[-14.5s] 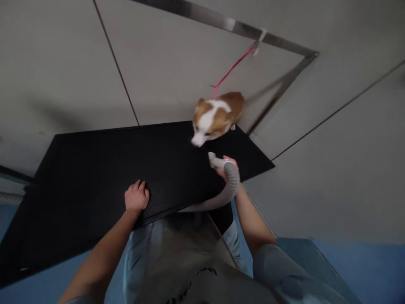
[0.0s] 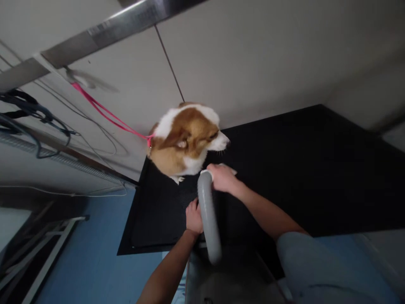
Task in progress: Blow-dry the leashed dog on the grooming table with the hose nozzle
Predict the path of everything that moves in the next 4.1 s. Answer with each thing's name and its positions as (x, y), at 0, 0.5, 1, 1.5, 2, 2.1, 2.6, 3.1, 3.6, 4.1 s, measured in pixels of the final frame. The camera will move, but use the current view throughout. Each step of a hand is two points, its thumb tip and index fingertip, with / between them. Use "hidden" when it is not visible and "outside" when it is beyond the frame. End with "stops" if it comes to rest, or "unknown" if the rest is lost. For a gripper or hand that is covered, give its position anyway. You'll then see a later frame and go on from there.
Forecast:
white dryer nozzle with gray ribbed hose: (214, 174) (278, 198) (279, 165) (307, 116) (288, 128) (293, 118) (294, 130) (321, 150) (383, 184) (285, 162)
right hand: (211, 179)/(210, 171) (263, 200)/(266, 195) (266, 181)/(278, 163) (294, 125)/(313, 106) (284, 132)/(284, 126) (281, 132)/(278, 125) (284, 133)/(283, 127) (304, 162)/(304, 153) (359, 187)/(376, 173) (278, 170)/(298, 149)

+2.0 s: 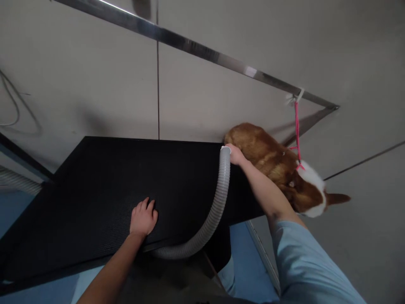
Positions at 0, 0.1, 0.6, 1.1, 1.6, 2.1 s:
white dryer nozzle with gray ribbed hose: (228, 150) (231, 145) (231, 153) (242, 167) (261, 184) (227, 166)
right hand: (226, 152)/(227, 148) (224, 152)/(223, 147) (225, 154)/(226, 150) (234, 173)/(234, 167) (254, 186)/(260, 179) (223, 170)/(234, 160)

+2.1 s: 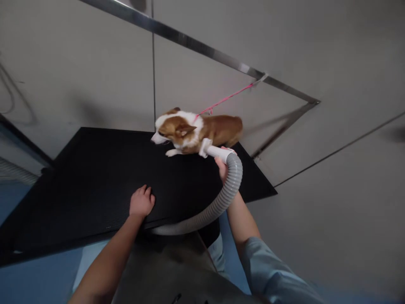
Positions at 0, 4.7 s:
white dryer nozzle with gray ribbed hose: (219, 153) (196, 188)
right hand: (215, 156)/(225, 147) (193, 196)/(202, 182)

